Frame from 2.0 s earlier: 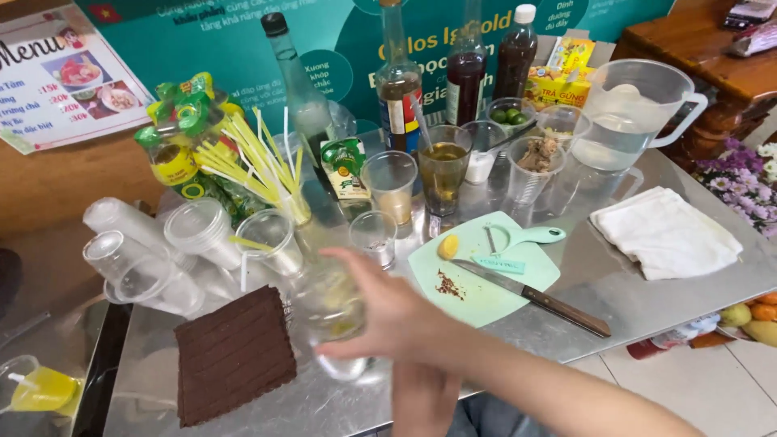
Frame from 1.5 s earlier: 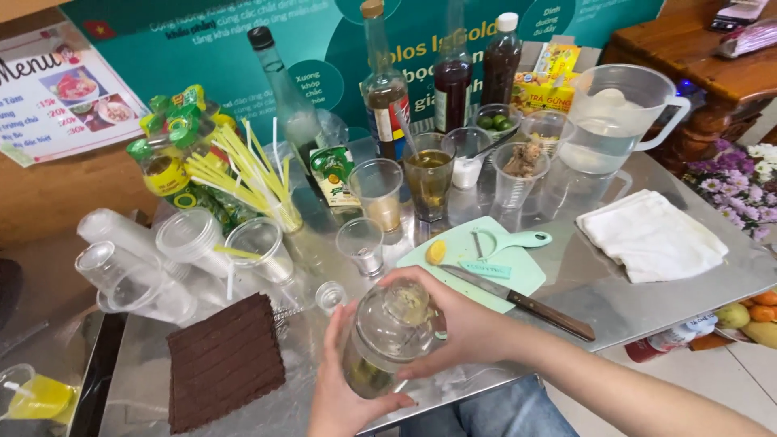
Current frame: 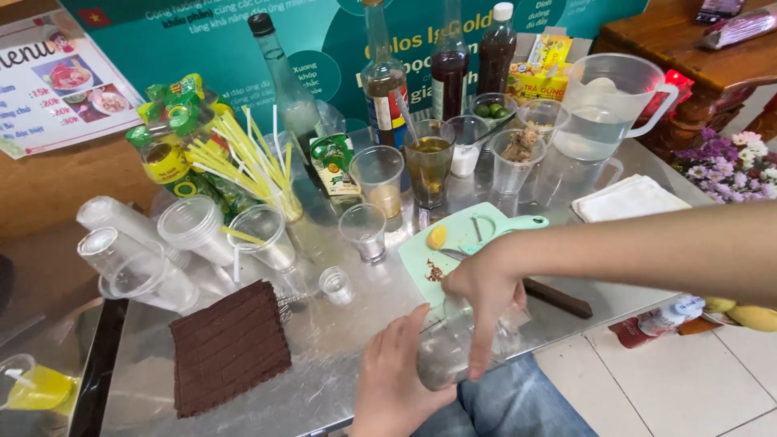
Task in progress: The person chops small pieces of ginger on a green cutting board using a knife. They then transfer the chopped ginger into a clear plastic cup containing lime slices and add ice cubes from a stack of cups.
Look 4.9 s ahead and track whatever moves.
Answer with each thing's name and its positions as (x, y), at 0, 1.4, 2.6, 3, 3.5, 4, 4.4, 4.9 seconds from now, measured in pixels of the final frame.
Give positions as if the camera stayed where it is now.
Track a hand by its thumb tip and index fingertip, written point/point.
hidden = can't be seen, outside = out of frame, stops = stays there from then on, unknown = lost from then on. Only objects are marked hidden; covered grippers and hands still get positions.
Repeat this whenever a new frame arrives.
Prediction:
clear plastic shaker cup with lime pieces: (435, 354) (426, 341) (333, 396) (329, 398) (339, 383) (349, 367) (357, 355) (372, 329)
clear domed shaker lid: (488, 322) (485, 313) (338, 275) (316, 282) (321, 279) (307, 269) stops
left hand: (456, 382)/(428, 308) (440, 365)/(415, 311) (374, 423)/(311, 374) (371, 416)/(301, 378) unknown
right hand: (471, 378)/(458, 303) (482, 365)/(437, 279) (344, 320)/(313, 245) (306, 326)/(316, 249) (298, 312)/(323, 241) (289, 317)/(313, 230) (441, 301)/(429, 272) (428, 291)/(429, 273)

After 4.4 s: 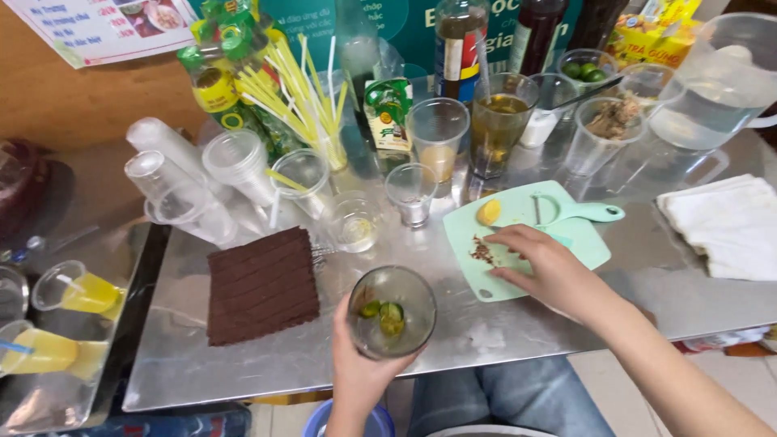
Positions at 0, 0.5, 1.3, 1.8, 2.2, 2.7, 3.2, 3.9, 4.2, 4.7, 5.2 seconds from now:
clear plastic shaker cup with lime pieces: (390, 314) (410, 292) (421, 284) (434, 268) (443, 270) (448, 274) (446, 275) (444, 274) (448, 273) (445, 272) (435, 268)
chopped brown ginger bits: (482, 252) (479, 249) (479, 252) (482, 235) (449, 238) (438, 261) (437, 281) (436, 284) (437, 281) (435, 281) (429, 283)
left hand: (420, 349)/(352, 292) (443, 324)/(371, 270) (451, 318)/(380, 264) (465, 297)/(394, 251) (466, 302)/(401, 251) (469, 303)/(406, 255) (469, 305)/(406, 254) (463, 311)/(405, 253) (467, 304)/(406, 255) (467, 305)/(405, 253) (462, 299)/(394, 251)
right hand: (488, 276)/(479, 243) (472, 262)/(476, 243) (479, 256)/(476, 255) (491, 241)/(484, 239) (465, 243)/(449, 230) (442, 264)/(439, 267) (447, 265)/(438, 253) (445, 273)/(424, 259) (451, 250)/(434, 247) (447, 274)/(445, 275) (502, 275)/(496, 260)

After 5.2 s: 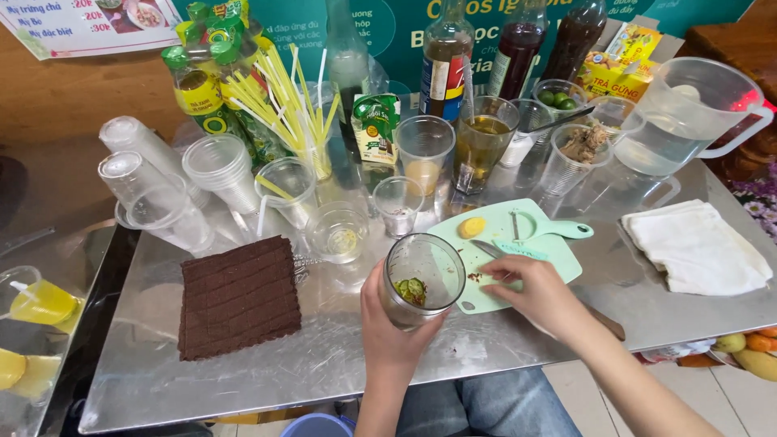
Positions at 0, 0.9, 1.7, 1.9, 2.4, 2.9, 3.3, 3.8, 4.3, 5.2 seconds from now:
right hand: (483, 289)/(478, 273) (473, 269)/(468, 269) (440, 281)/(433, 273) (444, 281)/(428, 268) (485, 285)/(481, 279) (474, 278)/(472, 274) (476, 264)/(476, 268) (434, 287)/(438, 284) (429, 297)/(439, 294) (423, 264)/(431, 278)

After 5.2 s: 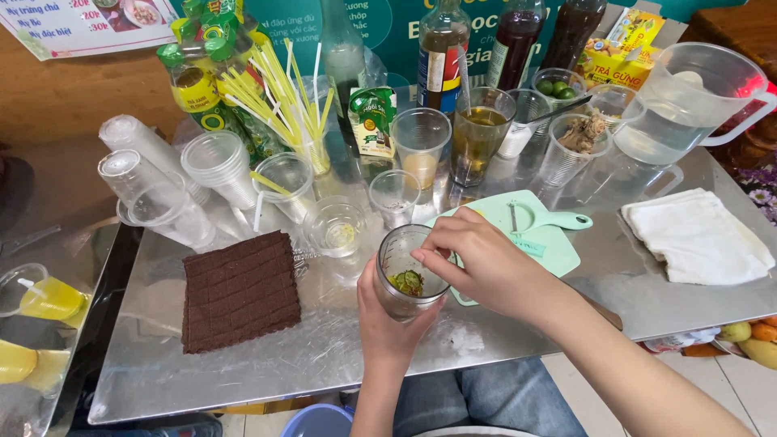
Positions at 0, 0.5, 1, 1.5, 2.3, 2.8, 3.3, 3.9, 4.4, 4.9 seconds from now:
clear plastic shaker cup with lime pieces: (410, 272) (412, 272) (410, 271) (407, 270) (407, 269) (410, 269) (410, 270) (428, 292) (424, 291) (417, 289)
right hand: (417, 256)/(426, 270) (427, 258)/(432, 264) (476, 238)/(466, 219) (454, 268)/(452, 236) (454, 260)/(448, 242) (464, 232)/(476, 221) (420, 256)/(402, 219) (476, 271)/(466, 249) (468, 271)/(459, 258) (453, 256)/(447, 240)

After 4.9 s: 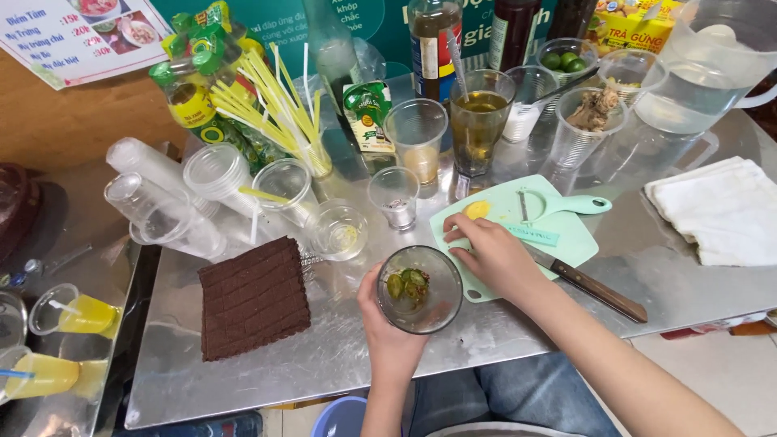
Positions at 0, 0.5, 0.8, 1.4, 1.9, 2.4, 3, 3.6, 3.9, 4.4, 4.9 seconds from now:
clear plastic shaker cup with lime pieces: (418, 290) (426, 297) (436, 303) (426, 296) (415, 285) stops
left hand: (446, 310)/(376, 268) (448, 309)/(385, 269) (446, 310)/(392, 274) (447, 310)/(385, 271) (442, 314)/(372, 271) stops
right hand: (457, 252)/(450, 235) (474, 226)/(484, 232) (433, 304)/(442, 288) (453, 293)/(428, 279) (499, 276)/(495, 263) (496, 263)/(493, 258) (490, 266)/(486, 257) (469, 253)/(473, 249) (470, 255)/(471, 255) (418, 275)/(383, 249) (416, 284)/(388, 266)

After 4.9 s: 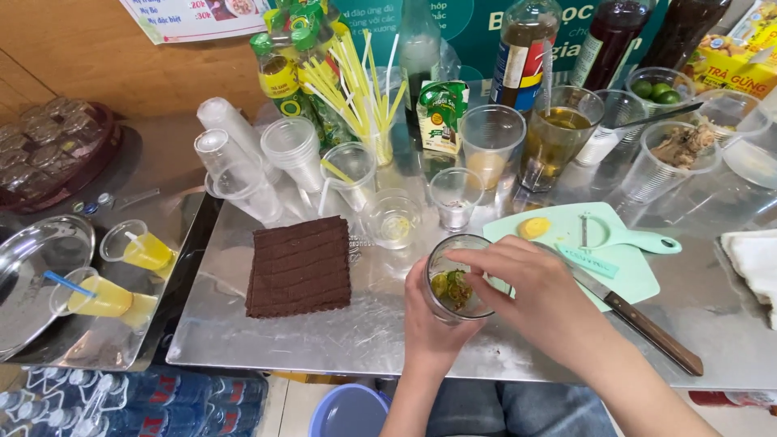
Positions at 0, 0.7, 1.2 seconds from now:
right hand: (473, 281)/(449, 257) (467, 280)/(459, 248) (489, 282)/(433, 267)

